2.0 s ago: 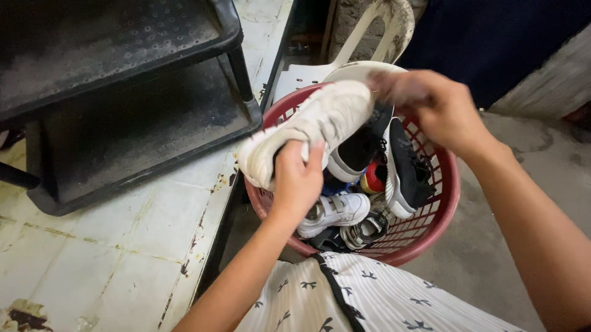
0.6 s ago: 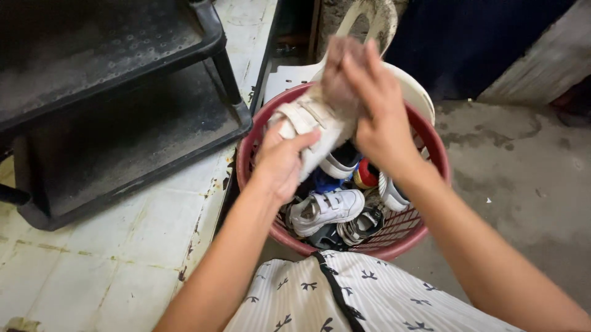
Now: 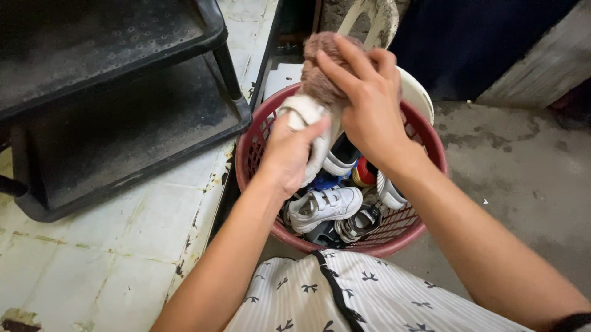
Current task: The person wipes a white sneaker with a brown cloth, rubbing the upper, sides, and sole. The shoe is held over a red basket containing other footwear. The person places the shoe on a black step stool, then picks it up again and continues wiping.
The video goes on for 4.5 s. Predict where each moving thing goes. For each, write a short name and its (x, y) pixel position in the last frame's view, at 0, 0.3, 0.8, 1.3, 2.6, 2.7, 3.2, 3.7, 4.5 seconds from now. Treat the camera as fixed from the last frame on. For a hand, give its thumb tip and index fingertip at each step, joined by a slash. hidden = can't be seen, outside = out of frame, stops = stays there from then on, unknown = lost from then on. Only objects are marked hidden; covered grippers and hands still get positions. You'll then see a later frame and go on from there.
white sneaker with strap: (309, 120) (313, 104) (302, 90) (298, 81) (316, 90) (329, 103) (325, 116) (344, 129) (311, 87)
brown cloth: (328, 69) (358, 75) (327, 108) (322, 117) (340, 139) (343, 136) (350, 100) (361, 50) (319, 96)
left hand: (325, 121)/(318, 102) (301, 104)/(300, 82) (303, 95)/(308, 76) (282, 71)/(293, 59) (295, 87)/(304, 75) (309, 102)/(321, 91) (313, 107)/(322, 93) (335, 132)/(337, 114) (299, 88)/(310, 77)
right hand: (347, 100)/(320, 56) (369, 97)/(362, 57) (349, 148)/(332, 94) (350, 144)/(324, 101) (362, 166)/(333, 138) (371, 142)/(340, 127) (383, 126)/(349, 95) (393, 53)/(360, 33) (351, 130)/(319, 85)

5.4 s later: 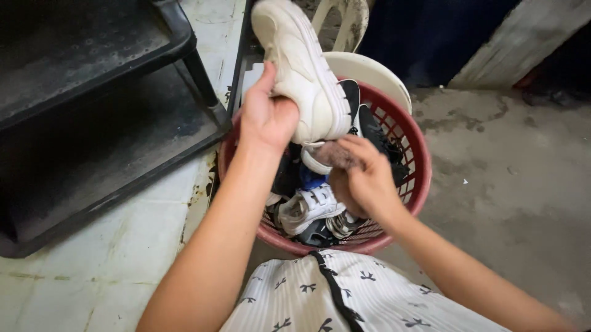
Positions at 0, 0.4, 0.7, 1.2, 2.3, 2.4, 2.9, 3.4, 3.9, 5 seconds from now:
white sneaker with strap: (300, 72) (295, 78) (280, 80) (261, 105) (319, 127) (311, 75) (323, 69) (298, 101) (305, 120) (302, 118)
brown cloth: (338, 164) (367, 125) (339, 62) (311, 82) (315, 91) (306, 105) (308, 91) (345, 93) (348, 98) (343, 81)
left hand: (267, 60)/(289, 48) (283, 62)/(312, 61) (286, 62)/(324, 61) (249, 76)/(308, 63) (296, 94)/(307, 78) (284, 85)/(302, 71) (293, 91)/(310, 77) (288, 102)/(293, 82) (293, 122)/(303, 101) (289, 126)/(296, 107)
right hand: (358, 171)/(334, 144) (387, 130)/(368, 101) (358, 90)/(341, 41) (344, 114)/(310, 72) (354, 120)/(319, 82) (350, 139)/(320, 102) (345, 132)/(314, 94) (362, 133)/(340, 99) (370, 132)/(344, 98) (367, 112)/(341, 81)

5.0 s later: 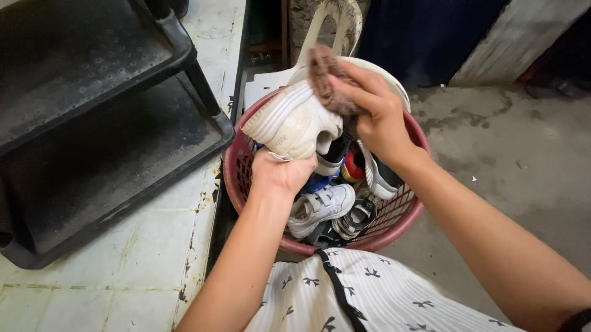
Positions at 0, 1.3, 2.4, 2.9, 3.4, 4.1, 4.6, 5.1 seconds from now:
white sneaker with strap: (295, 120) (271, 87) (287, 106) (280, 109) (284, 103) (320, 115) (338, 98) (327, 117)
brown cloth: (331, 81) (350, 97) (342, 59) (333, 65) (349, 58) (341, 74) (383, 50) (366, 62)
left hand: (283, 128)/(289, 109) (289, 86)/(275, 86) (331, 104)/(334, 89) (325, 116)/(329, 110) (315, 103)/(318, 84) (259, 85)/(329, 77) (325, 96)/(330, 83) (343, 109)/(339, 94)
right hand: (357, 110)/(328, 81) (341, 87)/(346, 74) (378, 81)/(337, 49) (361, 87)/(320, 65) (373, 91)/(344, 54) (366, 95)/(337, 63) (398, 89)/(395, 31) (378, 82)/(351, 51)

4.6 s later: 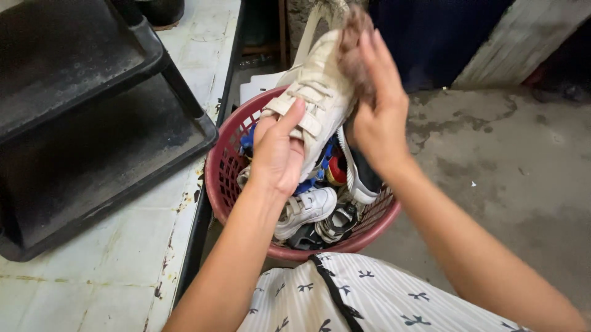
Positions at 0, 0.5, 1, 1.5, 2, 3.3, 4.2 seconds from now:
white sneaker with strap: (314, 101) (307, 121) (324, 104) (283, 90) (266, 81) (260, 80) (281, 65)
brown cloth: (356, 55) (343, 67) (335, 48) (301, 71) (286, 94) (307, 67) (321, 107)
left hand: (299, 100)/(307, 87) (321, 113)/(319, 97) (315, 110)/(317, 96) (268, 95)/(278, 82) (236, 74)/(263, 65) (238, 81)/(262, 70) (302, 100)/(286, 83)
right hand: (373, 93)/(365, 37) (355, 86)/(327, 56) (360, 68)/(332, 22) (330, 110)/(309, 55) (300, 127)/(287, 77) (322, 66)/(322, 19) (293, 103)/(304, 93)

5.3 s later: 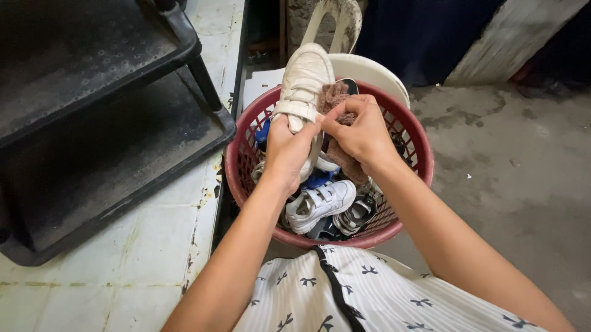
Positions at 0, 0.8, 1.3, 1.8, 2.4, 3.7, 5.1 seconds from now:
white sneaker with strap: (303, 100) (316, 96) (310, 84) (295, 65) (275, 80) (309, 102) (315, 102)
brown cloth: (340, 115) (344, 59) (334, 70) (347, 124) (344, 80) (347, 70) (368, 83)
left hand: (317, 119)/(316, 111) (325, 104)/(319, 91) (303, 82)/(304, 75) (268, 58)/(278, 57) (320, 71)/(331, 74) (334, 83)/(349, 81) (289, 108)/(307, 82)
right hand: (321, 122)/(330, 124) (362, 84)/(350, 36) (356, 86)/(334, 47) (368, 157)/(344, 120) (362, 107)/(344, 65) (370, 109)/(350, 63) (382, 112)/(360, 85)

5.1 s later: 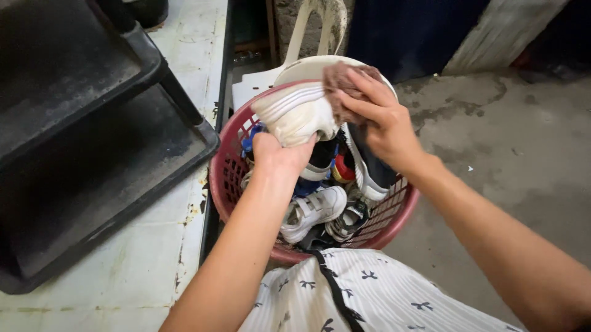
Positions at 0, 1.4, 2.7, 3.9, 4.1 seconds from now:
white sneaker with strap: (297, 111) (311, 123) (321, 121) (328, 135) (329, 134)
brown cloth: (347, 90) (388, 118) (348, 75) (348, 116) (345, 113)
left hand: (271, 118)/(287, 91) (269, 105)/(300, 102) (327, 160)/(324, 146) (320, 179)/(334, 172) (324, 179)/(330, 167)
right hand: (366, 119)/(338, 95) (389, 125)/(397, 91) (379, 92)/(351, 67) (343, 144)/(350, 106) (348, 138)/(347, 105)

